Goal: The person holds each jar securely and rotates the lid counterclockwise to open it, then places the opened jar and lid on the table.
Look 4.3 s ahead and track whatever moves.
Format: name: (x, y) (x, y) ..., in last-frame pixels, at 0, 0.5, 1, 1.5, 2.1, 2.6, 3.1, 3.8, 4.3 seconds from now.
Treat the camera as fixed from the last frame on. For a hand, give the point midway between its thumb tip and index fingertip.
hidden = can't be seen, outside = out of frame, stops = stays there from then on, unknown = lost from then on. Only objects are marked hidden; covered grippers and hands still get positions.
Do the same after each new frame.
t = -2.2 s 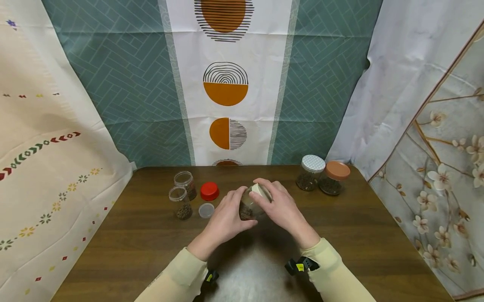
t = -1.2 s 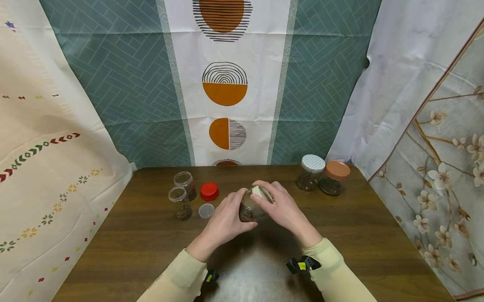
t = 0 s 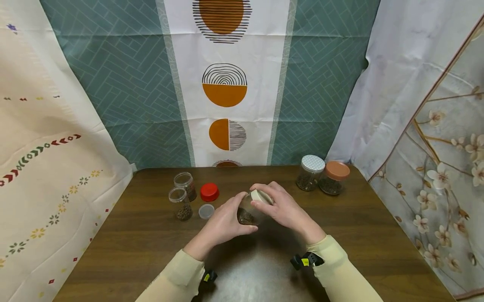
right hand: (249, 196) (251, 200) (253, 205) (253, 197) (255, 195) (255, 198) (255, 202) (256, 206) (257, 196)

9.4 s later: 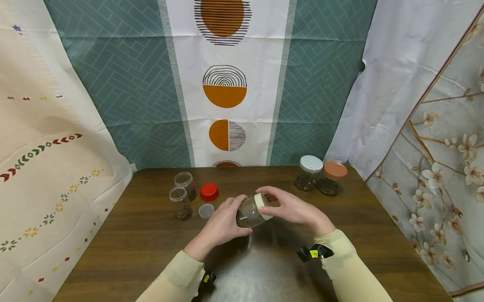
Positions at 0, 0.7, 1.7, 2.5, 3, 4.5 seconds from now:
short clear glass jar: (250, 212) (249, 212) (250, 213) (249, 211) (245, 208) (240, 191)
cream jar lid: (262, 205) (263, 205) (264, 204) (265, 202) (271, 197) (271, 191)
left hand: (247, 215) (247, 215) (247, 215) (246, 214) (242, 210) (238, 195)
right hand: (256, 202) (256, 207) (256, 200) (259, 199) (265, 193) (265, 186)

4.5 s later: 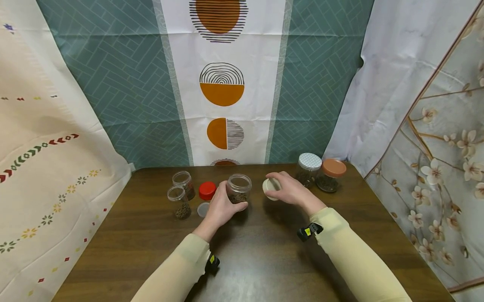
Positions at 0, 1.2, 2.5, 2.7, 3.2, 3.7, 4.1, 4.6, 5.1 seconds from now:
short clear glass jar: (238, 190) (239, 183) (240, 179) (240, 178) (241, 179) (240, 178) (241, 178) (239, 179) (236, 175)
left hand: (236, 193) (238, 185) (238, 183) (238, 183) (238, 183) (238, 183) (238, 183) (238, 183) (235, 177)

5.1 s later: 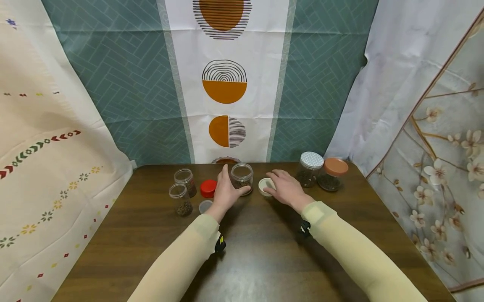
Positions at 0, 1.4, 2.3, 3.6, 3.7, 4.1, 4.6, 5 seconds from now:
tall clear glass jar: (307, 174) (307, 174) (307, 174) (304, 176) (304, 176) (304, 177) (299, 178) (291, 183)
white patterned jar lid: (312, 159) (312, 159) (312, 159) (306, 159) (306, 159) (306, 160) (302, 163) (297, 166)
left hand: (236, 175) (249, 181) (257, 181) stops
right hand: (264, 182) (281, 176) (297, 163) (302, 159) (302, 159) (301, 159) (297, 161) (292, 163)

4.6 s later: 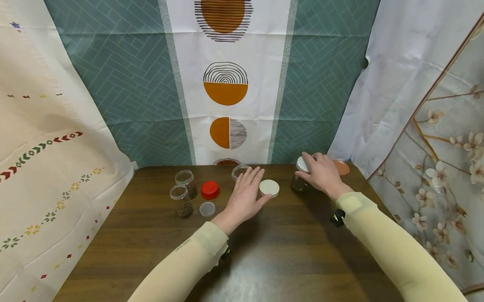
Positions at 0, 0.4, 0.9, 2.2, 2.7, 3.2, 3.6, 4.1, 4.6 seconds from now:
tall clear glass jar: (300, 180) (292, 185) (285, 191) (265, 193) (262, 194) (258, 195) (258, 198) stops
white patterned jar lid: (303, 164) (298, 168) (294, 173) (280, 181) (276, 183) (274, 184) (273, 187) stops
left hand: (265, 183) (265, 183) (264, 184) (259, 192) (257, 196) (255, 198) (255, 201) stops
right hand: (298, 163) (293, 165) (288, 169) (273, 175) (269, 178) (269, 179) (266, 179) (265, 180) (265, 185)

